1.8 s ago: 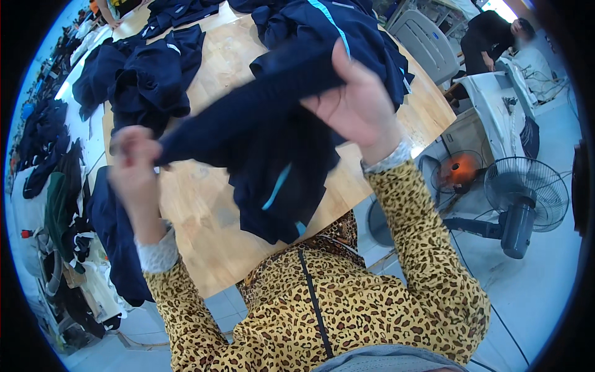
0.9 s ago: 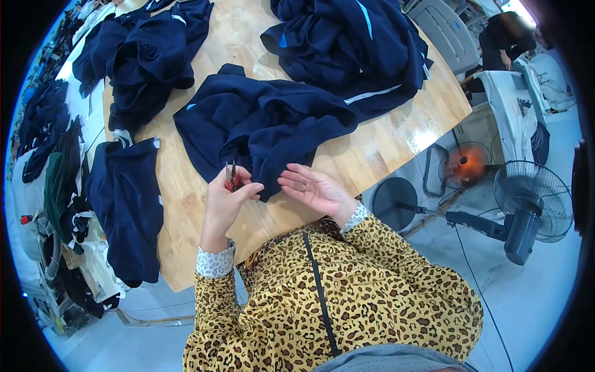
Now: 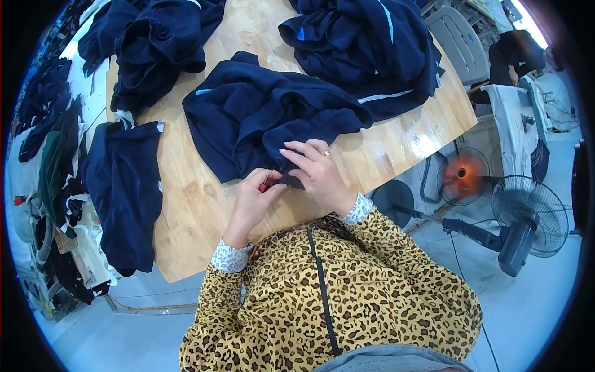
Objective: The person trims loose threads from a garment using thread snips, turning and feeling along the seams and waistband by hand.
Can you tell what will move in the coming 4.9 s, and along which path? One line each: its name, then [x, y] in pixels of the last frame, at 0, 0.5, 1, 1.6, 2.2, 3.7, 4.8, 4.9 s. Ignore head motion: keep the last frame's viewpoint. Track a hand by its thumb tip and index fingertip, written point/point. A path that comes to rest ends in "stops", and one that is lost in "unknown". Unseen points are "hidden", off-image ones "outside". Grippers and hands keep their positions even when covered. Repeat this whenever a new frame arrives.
red-handled thread snips: [267, 182] [264, 180] [262, 181] [261, 183] [303, 183] [299, 173] [303, 167] [303, 166]
left hand: [283, 187]/[278, 177] [282, 186]/[278, 178] [279, 187]/[276, 180] [279, 187]/[274, 179] [297, 186]/[302, 172] [299, 185]/[297, 164] [302, 174]/[293, 163] [302, 175]/[293, 163]
right hand: [294, 169]/[287, 155] [318, 145]/[314, 146] [314, 173]/[312, 167] [301, 153]/[302, 155] [324, 155]/[321, 160] [313, 145]/[315, 148] [308, 137]/[308, 143] [308, 137]/[308, 143]

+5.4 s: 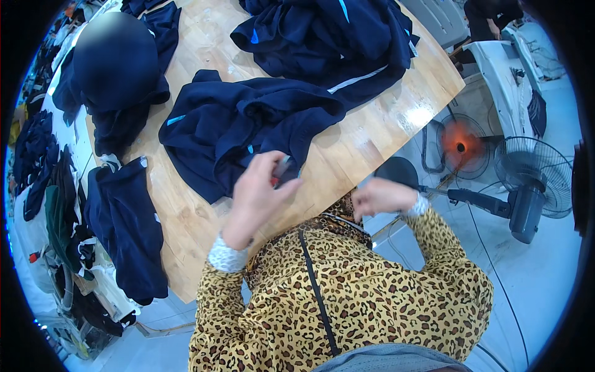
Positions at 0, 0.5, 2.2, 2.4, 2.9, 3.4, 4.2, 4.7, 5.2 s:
navy garment with light blue trim: [244, 130] [246, 131] [252, 139] [248, 134] [249, 136] [248, 135] [248, 137] stops
red-handled thread snips: [280, 169] [253, 155] [224, 181] [246, 168] [293, 141] [289, 140] [304, 141] [314, 156] [317, 153]
left hand: [296, 180]/[284, 156] [275, 164]/[268, 145] [243, 176]/[242, 170] [285, 147]/[286, 141] [309, 146]/[307, 149] [306, 139]/[307, 144] [313, 146]/[308, 146] [317, 168]/[311, 144] [317, 164]/[311, 147]
right hand: [360, 209]/[364, 210] [310, 166]/[306, 164] [339, 124]/[329, 125] [335, 131]/[326, 128] [322, 145]/[315, 142] [317, 154]/[314, 140] [335, 143]/[334, 145] [335, 141]/[332, 143] [331, 143]/[329, 145]

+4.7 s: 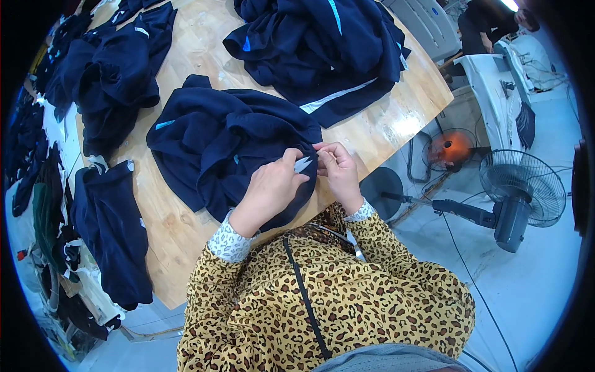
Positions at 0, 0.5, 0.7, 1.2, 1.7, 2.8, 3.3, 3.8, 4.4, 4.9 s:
red-handled thread snips: [300, 165] [304, 162] [304, 161] [294, 160] [275, 149] [293, 150] [281, 155] [269, 161] [264, 174] [247, 185]
left hand: [303, 176]/[298, 152] [304, 172]/[298, 156] [304, 171]/[298, 156] [302, 168]/[289, 151] [296, 154]/[286, 136] [297, 163]/[290, 141] unknown
right hand: [322, 151]/[318, 152] [317, 152]/[315, 154] [318, 151]/[315, 153] [342, 182]/[343, 186] [305, 158]/[305, 145] [319, 147]/[314, 148] [315, 148]/[312, 148] [357, 198]/[361, 203] [314, 135]/[313, 130] [355, 118]/[341, 115]

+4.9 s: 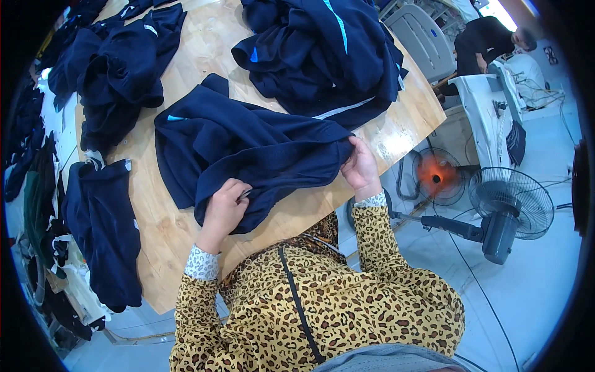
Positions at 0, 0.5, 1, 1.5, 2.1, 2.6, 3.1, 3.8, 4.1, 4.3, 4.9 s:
navy garment with light blue trim: [246, 153] [242, 163] [249, 165] [244, 157] [246, 160] [244, 156] [236, 161] [239, 155] [241, 154] [239, 153] [235, 150]
red-handled thread snips: [244, 194] [239, 159] [236, 121] [275, 192] [252, 169] [196, 142] [206, 153] [210, 152] [211, 151] [208, 151] [206, 154]
left hand: [249, 197]/[251, 188] [283, 146]/[281, 148] [255, 122]/[256, 129] [295, 195]/[281, 168] [244, 171]/[246, 152] [198, 143]/[199, 134] [208, 151]/[206, 141] stops
right hand: [352, 136]/[339, 132] [339, 143]/[329, 142] [327, 155]/[312, 156] [328, 139]/[314, 129] [320, 168]/[333, 138] [333, 168]/[325, 147] [326, 168]/[324, 144] [326, 164]/[328, 148] stops

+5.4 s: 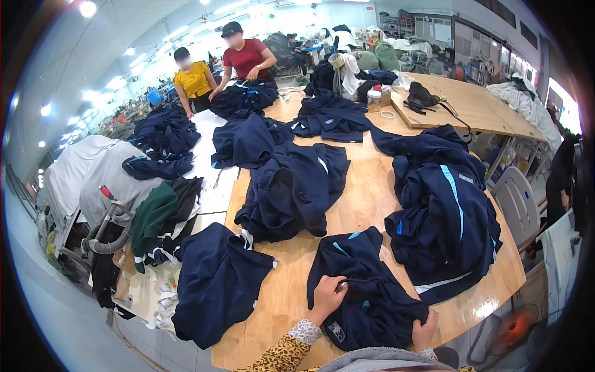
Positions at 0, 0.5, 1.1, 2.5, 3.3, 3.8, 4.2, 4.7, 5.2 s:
navy garment with light blue trim: [363, 292] [364, 297] [359, 296] [362, 294] [371, 303] [365, 300] stops
red-handled thread snips: [340, 286] [344, 281] [340, 282] [338, 285] [350, 296] [371, 293] stops
left hand: [346, 285]/[344, 277] [346, 280]/[345, 275] [344, 279]/[342, 274] [343, 283]/[341, 278] [365, 297]/[362, 284] [374, 292]/[377, 283] stops
right hand: [419, 321]/[427, 309] [409, 338]/[391, 356] [370, 364]/[381, 365] [372, 369]/[368, 362] outside outside outside outside outside

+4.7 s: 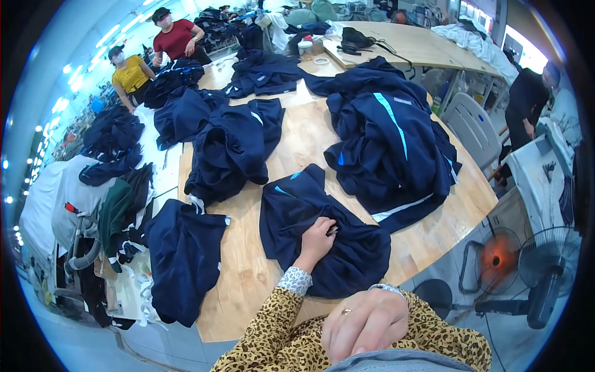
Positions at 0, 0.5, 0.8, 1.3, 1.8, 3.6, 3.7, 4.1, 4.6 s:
red-handled thread snips: [331, 230] [332, 228] [334, 229] [332, 226] [331, 229] [270, 224] [267, 229] [268, 224] [262, 222]
left hand: [334, 229]/[334, 222] [334, 228]/[334, 220] [337, 228]/[336, 221] [334, 227]/[334, 220] [333, 229]/[333, 223] [258, 205]/[266, 198] [253, 209]/[262, 203] [252, 206]/[260, 200] [246, 204]/[254, 198]
right hand: [378, 351]/[354, 353] [366, 348]/[344, 349] [367, 364]/[348, 359] [348, 342]/[332, 347] [332, 324]/[315, 326] [280, 156]/[293, 155] [281, 183]/[294, 185] [344, 261]/[338, 269] [387, 283]/[364, 286]

